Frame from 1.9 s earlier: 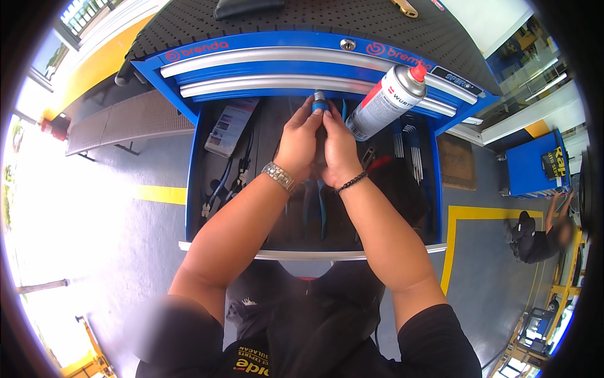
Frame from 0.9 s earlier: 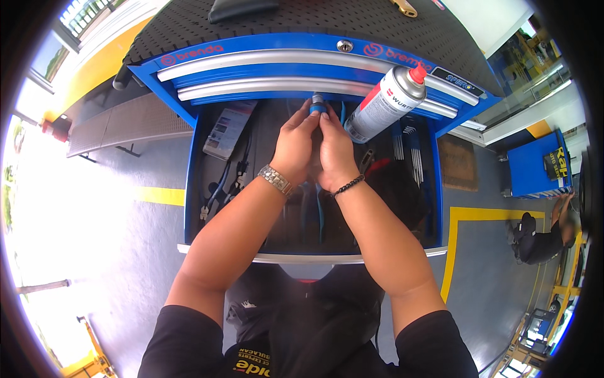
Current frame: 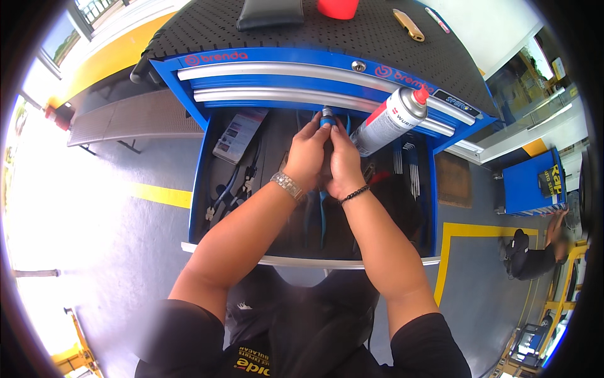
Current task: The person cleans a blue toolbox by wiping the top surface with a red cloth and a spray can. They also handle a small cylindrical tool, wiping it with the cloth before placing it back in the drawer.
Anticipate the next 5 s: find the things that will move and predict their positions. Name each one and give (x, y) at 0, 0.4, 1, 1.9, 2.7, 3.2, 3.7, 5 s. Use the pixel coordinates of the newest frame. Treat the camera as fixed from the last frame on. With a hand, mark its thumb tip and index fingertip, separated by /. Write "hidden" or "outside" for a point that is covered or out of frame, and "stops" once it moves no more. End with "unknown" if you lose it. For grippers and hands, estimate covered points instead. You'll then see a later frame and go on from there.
black and blue cylindrical tool with metal tip: (327, 141) (327, 142) (327, 144) (326, 149) (328, 144) (314, 145) (297, 152) (303, 155)
left hand: (326, 126)/(323, 115) (326, 124)/(321, 112) (328, 128)/(321, 114) (327, 132)/(321, 121) (326, 130)/(321, 119) (309, 120)/(320, 136) (271, 93)/(290, 110) (239, 85)/(271, 108)
right hand: (335, 128)/(327, 114) (334, 128)/(325, 113) (334, 131)/(324, 116) (334, 134)/(326, 119) (334, 132)/(325, 119) (321, 139)/(321, 124) (298, 177)/(314, 129) (308, 168)/(314, 150)

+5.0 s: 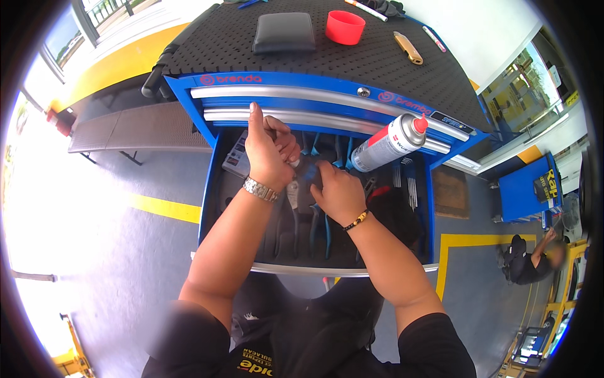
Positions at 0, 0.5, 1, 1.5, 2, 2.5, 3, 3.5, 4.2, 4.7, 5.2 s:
black and blue cylindrical tool with metal tip: (311, 174) (317, 171) (333, 164) (334, 161) (332, 161) (321, 163) (329, 191) (439, 259) (419, 250) (413, 251) (421, 259)
red and black cloth: (394, 214) (394, 214) (394, 214) (394, 214) (394, 214) (394, 214) (394, 214) (394, 214) (371, 237) (287, 160) (310, 167)
left hand: (252, 105)/(283, 129) (307, 136)/(307, 129) (327, 157)/(333, 155) (331, 151)/(326, 139) (329, 148)/(327, 136) (314, 144)/(322, 152) (311, 164)/(325, 177) (336, 192)/(334, 191) (366, 245)/(375, 242) (293, 169)/(298, 169) (305, 178)/(306, 183)
right hand: (314, 185)/(320, 168) (308, 182)/(307, 174) (338, 157)/(335, 142) (340, 151)/(334, 137) (339, 147)/(332, 135) (317, 171)/(324, 150) (322, 205)/(338, 170) (427, 253)/(444, 232) (412, 246)/(424, 234) (409, 241)/(412, 235) (404, 276)/(426, 254)

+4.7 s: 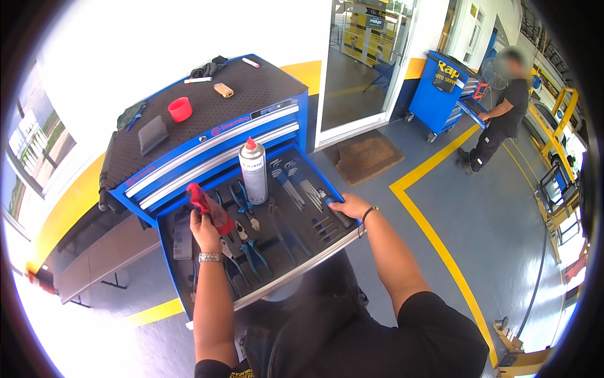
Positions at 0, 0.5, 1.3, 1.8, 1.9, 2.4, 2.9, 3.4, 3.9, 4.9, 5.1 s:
black and blue cylindrical tool with metal tip: (336, 209) (339, 208) (339, 208) (339, 208) (339, 208) (339, 208) (339, 208) (333, 202) (340, 207) (339, 199) (356, 203)
red and black cloth: (210, 210) (228, 205) (240, 206) (242, 204) (242, 205) stops
left hand: (206, 208)/(209, 207) (218, 211)/(220, 213) (229, 210)/(230, 213) stops
right hand: (330, 205)/(334, 201) (344, 230)/(353, 204) (356, 212)/(361, 201) (347, 216)/(352, 216) (349, 214)/(352, 216) (348, 213)/(347, 213) (341, 217)/(347, 215) (322, 198)/(325, 185) (324, 188)/(328, 182) (338, 203)/(339, 186) (349, 193)/(350, 190)

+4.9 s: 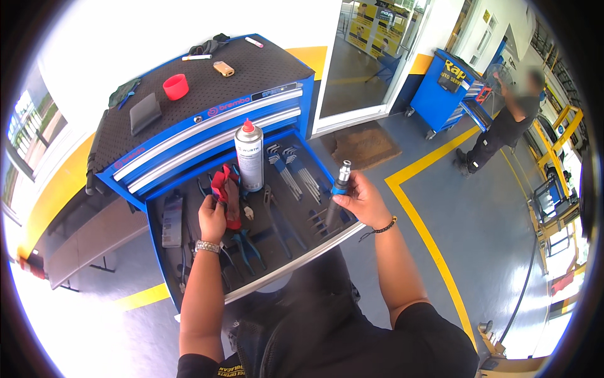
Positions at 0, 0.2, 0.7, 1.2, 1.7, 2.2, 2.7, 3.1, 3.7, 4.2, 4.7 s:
black and blue cylindrical tool with metal tip: (338, 192) (355, 198) (367, 198) (350, 191) (334, 190) (332, 196) (334, 199) (334, 199) (334, 199) hidden hidden
red and black cloth: (227, 195) (228, 193) (226, 194) (230, 194) (229, 195) (228, 195) (232, 195) (228, 194) (216, 194) (315, 209) (324, 209)
left hand: (221, 200)/(221, 202) (221, 199)/(221, 201) (221, 199)/(222, 201) (225, 200)/(225, 203) (225, 201)/(224, 203) (223, 201)/(223, 204) (225, 200)/(223, 204) (223, 200)/(221, 204) (211, 198)/(214, 195) (257, 212)/(253, 202) (265, 159)/(236, 140)
right hand: (336, 196)/(338, 178) (348, 186)/(349, 183) (367, 180)/(367, 185) (338, 183)/(341, 185) (322, 193)/(332, 183) (326, 195)/(332, 180) (330, 191)/(334, 194) (331, 198)/(334, 198) (338, 194)/(347, 187) (332, 200)/(324, 196) (335, 202)/(331, 204)

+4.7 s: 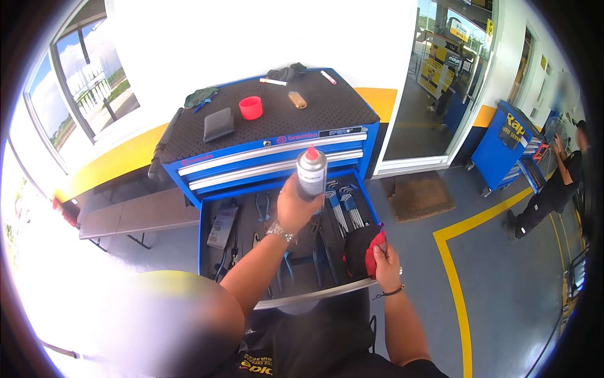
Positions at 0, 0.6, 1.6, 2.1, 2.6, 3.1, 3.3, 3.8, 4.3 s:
red and black cloth: (364, 250) (364, 252) (366, 254) (361, 247) (363, 238) (361, 204) (306, 254) (224, 208) (204, 203)
Würth spray can: (311, 178) (272, 87) (276, 91) stops
smartphone: (222, 227) hidden (228, 219) (178, 129) (183, 143) stops
blue toolbox drawer with silver handle: (291, 246) (291, 246) (291, 246) (291, 246) (291, 246) (262, 216) (262, 208) (271, 194) (270, 187)
left hand: (321, 193)/(299, 170) (286, 99)/(258, 87) (234, 234)/(207, 212) (184, 142)/(161, 125) (251, 281)/(229, 217) (268, 374)/(253, 359) (293, 254)/(280, 231) (237, 207)/(225, 208) (213, 202)/(208, 202)
right hand: (376, 246)/(372, 248) (375, 247)/(372, 251) (375, 250)/(374, 250) (367, 240)/(366, 240) (371, 231)/(372, 233) (381, 204)/(371, 194) (326, 239)/(319, 230) (366, 95)/(368, 94) (356, 96)/(360, 102)

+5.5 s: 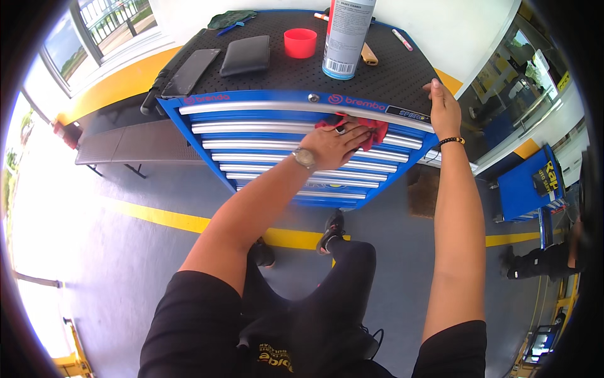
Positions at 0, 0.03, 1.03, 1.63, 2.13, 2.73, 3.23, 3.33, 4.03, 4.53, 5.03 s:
red and black cloth: (357, 130) (346, 129) (370, 129) (211, 103) (281, 100) (188, 119) (181, 121) (209, 113) (215, 141) (195, 150) (163, 106)
left hand: (355, 152)/(368, 135) (342, 150)/(355, 133) (364, 142)/(379, 133) (227, 118)/(234, 106) (285, 121)/(306, 103) (213, 125)/(205, 99) (207, 127)/(195, 100) (224, 131)/(226, 104) (207, 116)/(183, 86) (170, 146)/(177, 136) (168, 100)/(168, 98)

